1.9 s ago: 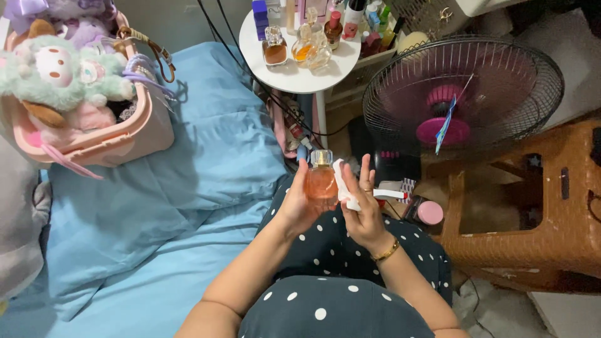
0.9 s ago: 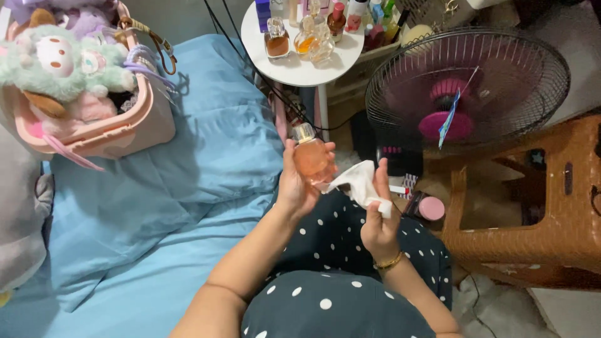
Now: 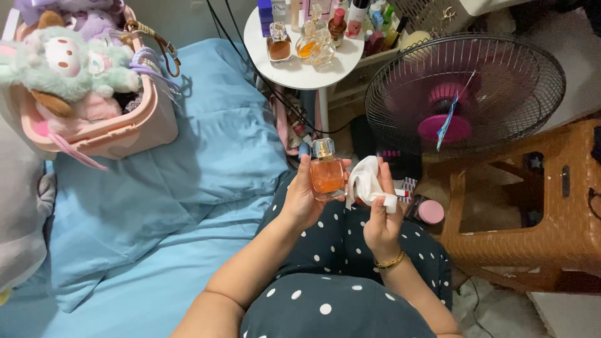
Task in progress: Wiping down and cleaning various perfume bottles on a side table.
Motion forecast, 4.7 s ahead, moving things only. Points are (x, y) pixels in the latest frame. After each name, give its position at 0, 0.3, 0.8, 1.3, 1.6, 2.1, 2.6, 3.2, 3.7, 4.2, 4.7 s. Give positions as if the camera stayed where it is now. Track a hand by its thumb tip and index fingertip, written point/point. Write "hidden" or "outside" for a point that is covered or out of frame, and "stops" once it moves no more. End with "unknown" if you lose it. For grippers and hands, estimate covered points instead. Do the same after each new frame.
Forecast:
orange perfume bottle: (327, 175) (328, 175) (339, 186) (340, 178) (337, 170) (337, 170) (335, 166) (326, 162) (328, 159) (329, 172) (294, 139)
white wipe: (367, 184) (362, 186) (360, 191) (390, 170) (383, 171) (375, 166) (312, 189) (325, 183) (330, 181) (349, 169) (335, 189)
left hand: (300, 157)/(342, 160) (301, 157)/(337, 158) (312, 164)/(345, 170) (313, 160)/(353, 161) (308, 156)/(347, 154) (309, 157)/(351, 155) (314, 160)/(340, 164) (303, 160)/(338, 160) (311, 163)/(336, 159) (316, 168)/(334, 161) (291, 146)/(295, 134)
right hand: (380, 198)/(384, 165) (369, 202)/(371, 169) (363, 194)/(361, 165) (414, 184)/(408, 156) (402, 186)/(402, 158) (384, 175)/(390, 153) (316, 211)/(315, 181) (320, 213)/(324, 182) (322, 206)/(322, 179) (357, 175)/(345, 160) (358, 191)/(341, 184)

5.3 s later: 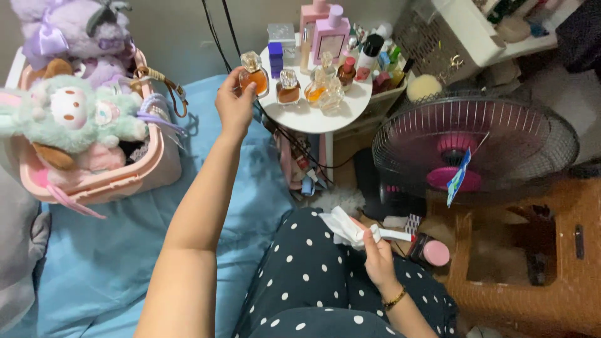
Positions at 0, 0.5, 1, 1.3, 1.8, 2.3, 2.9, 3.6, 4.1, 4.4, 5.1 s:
orange perfume bottle: (253, 80) (269, 63) (286, 65) (287, 67) (282, 80) stops
dark brown perfume bottle: (288, 93) (288, 93) (288, 93) (288, 93) (288, 93) (288, 90) (314, 201) (332, 242) (330, 250) (332, 248) (328, 254)
clear perfume bottle cap: (287, 78) (287, 78) (287, 78) (287, 78) (287, 78) (289, 80) (307, 182) (343, 230) (345, 232) (346, 233) (342, 237)
white wipe: (346, 227) (343, 228) (344, 230) (342, 231) (341, 234) (344, 241) (379, 235) (345, 251) (335, 240) (327, 245) (339, 253)
left hand: (254, 85)/(244, 69) (266, 75)/(259, 60) (276, 81)/(273, 64) (278, 81)/(278, 69) (277, 73)/(278, 66) (298, 94)/(281, 76) (302, 184)/(305, 182) (329, 249)/(331, 220) (322, 240)/(333, 219) (308, 229)/(333, 217) (305, 232)/(329, 212)
right hand: (367, 231)/(349, 221) (366, 231)/(349, 223) (367, 234)/(350, 224) (367, 234)/(350, 225) (366, 238)/(350, 228) (371, 245)/(355, 233) (409, 232)/(389, 224) (352, 265)/(352, 244) (327, 290)/(338, 240) (312, 301)/(322, 246) (326, 304)/(338, 248)

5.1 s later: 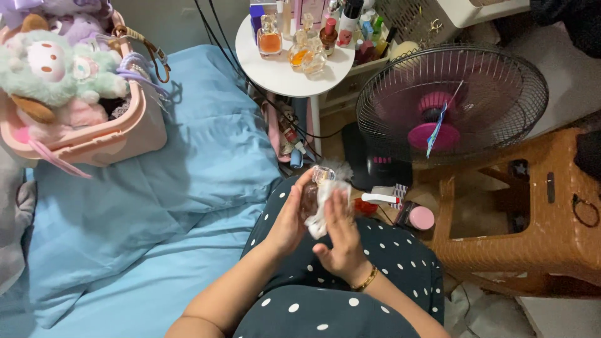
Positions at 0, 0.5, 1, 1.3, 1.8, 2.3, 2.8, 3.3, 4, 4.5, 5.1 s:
dark brown perfume bottle: (314, 197) (313, 199) (313, 201) (310, 198) (310, 190) (310, 183) (307, 184) (322, 201) (331, 209) (337, 198) (316, 200)
clear perfume bottle cap: (324, 176) hidden hidden hidden hidden (314, 161) (306, 160) (328, 178) (327, 185) (351, 181) (317, 175)
white wipe: (326, 205) (325, 190) (326, 186) (323, 191) (320, 184) (307, 194) (314, 205) (348, 199) (358, 199) (367, 198) (327, 198)
left hand: (294, 186)/(317, 170) (299, 189)/(318, 176) (299, 185)/(322, 174) (295, 182)/(318, 169) (294, 182)/(317, 171) (285, 172)/(308, 158) (295, 177)/(306, 170) (315, 190)/(321, 181) (325, 190)/(321, 185) (341, 215)/(332, 180) (303, 182)/(330, 183)
right hand: (315, 250)/(325, 200) (307, 239)/(318, 188) (308, 240)/(318, 184) (311, 242)/(316, 192) (298, 236)/(313, 183) (293, 248)/(308, 193) (314, 255)/(327, 197) (326, 221)/(324, 200) (339, 211)/(340, 192) (348, 208)/(350, 192) (321, 218)/(319, 192)

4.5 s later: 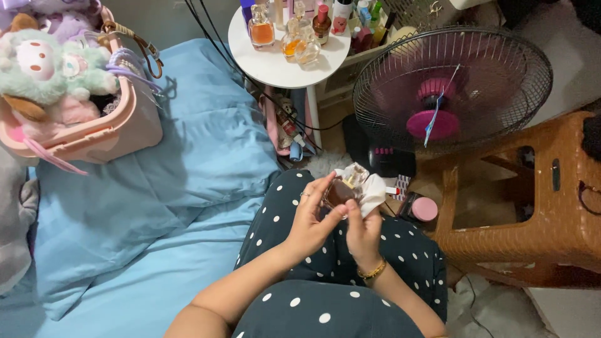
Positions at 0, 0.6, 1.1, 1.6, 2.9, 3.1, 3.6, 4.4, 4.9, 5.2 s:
dark brown perfume bottle: (341, 192) (319, 195) (318, 190) (310, 200) (329, 202) (327, 203) (313, 203) (331, 222) (334, 215) (331, 216)
clear perfume bottle cap: (354, 176) (320, 170) (315, 167) (320, 173) (343, 193) (353, 194) (375, 196) (363, 195) (336, 197) (330, 197)
white wipe: (371, 192) (330, 192) (307, 208) (326, 199) (335, 187) (346, 190) (366, 195) (362, 189) (346, 197) (356, 194)
left hand: (343, 209)/(334, 174) (306, 177)/(333, 177) (292, 174)/(329, 180) (291, 176)/(321, 183) (338, 207)/(330, 192) (340, 207)/(330, 197) (301, 186)/(322, 185) (348, 224)/(355, 209) (340, 201)/(340, 181) (331, 198)/(333, 187)
right hand: (351, 203)/(354, 186) (324, 212)/(322, 187) (309, 230)/(305, 200) (327, 218)/(326, 186) (354, 186)/(342, 173) (346, 190)/(343, 181) (388, 177)/(372, 178) (388, 174)/(367, 169) (365, 193)/(348, 177) (362, 199)/(370, 179)

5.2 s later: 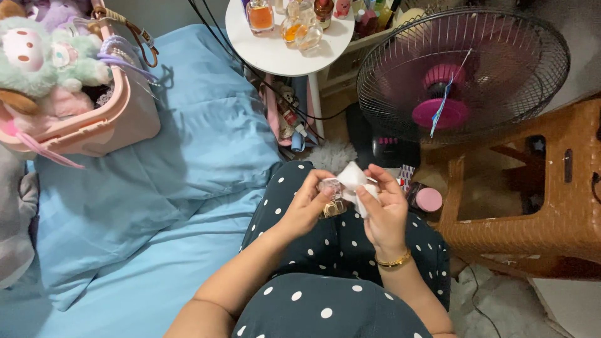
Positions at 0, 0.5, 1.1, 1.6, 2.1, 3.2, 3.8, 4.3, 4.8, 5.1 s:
dark brown perfume bottle: (331, 208) (334, 206) (321, 202) (324, 205) (323, 204) (321, 211) (320, 209) (321, 208) (324, 219) (322, 216)
clear perfume bottle cap: (330, 189) (337, 185) (333, 185) (335, 191) (335, 189) (337, 191) (331, 193) (330, 191) (335, 198) (350, 193)
white wipe: (356, 186) (352, 192) (359, 196) (348, 220) (350, 210) (343, 210) (339, 207) (355, 201) (348, 192) (363, 183)
left hand: (331, 190)/(332, 178) (331, 188)/(343, 166) (333, 192)/(338, 177) (336, 197)/(336, 181) (338, 197)/(337, 178) (334, 203)/(339, 179) (332, 198)/(327, 194) (324, 188)/(329, 191) (330, 193)/(339, 208) (322, 179)/(340, 209)
right hand: (363, 191)/(371, 170) (353, 203)/(344, 188) (355, 198)/(358, 178) (342, 213)/(339, 198) (345, 209)/(339, 192) (348, 212)/(339, 192) (344, 212)/(333, 193) (358, 199)/(349, 189) (346, 209)/(344, 179) (352, 203)/(361, 172)

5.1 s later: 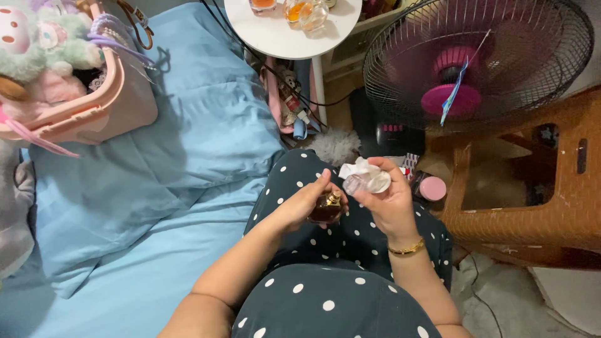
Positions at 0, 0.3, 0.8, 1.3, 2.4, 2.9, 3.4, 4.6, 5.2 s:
dark brown perfume bottle: (325, 208) (328, 209) (327, 212) (324, 214) (335, 192) (336, 192) stops
clear perfume bottle cap: (354, 185) (342, 190) (341, 190) (337, 191) (352, 179) (353, 179) (370, 174) (358, 183) (360, 180)
white wipe: (367, 175) (355, 182) (369, 187) (358, 198) (371, 195) (369, 194) (375, 195) (369, 203) (366, 199)
left hand: (325, 171)/(343, 201) (321, 170)/(347, 202) (334, 180)/(349, 205) (327, 179)/(347, 205) (352, 209)/(339, 173) (348, 205)/(338, 174) (354, 207)/(347, 172) (348, 210)/(342, 176) (352, 200)/(351, 172)
right hand: (356, 196)/(366, 164) (345, 203)/(355, 169) (383, 177)/(380, 179) (348, 191)/(342, 183) (362, 187)/(360, 172) (357, 189)/(358, 176) (370, 184)/(371, 168) (361, 193)/(364, 178) (361, 187)/(363, 171)

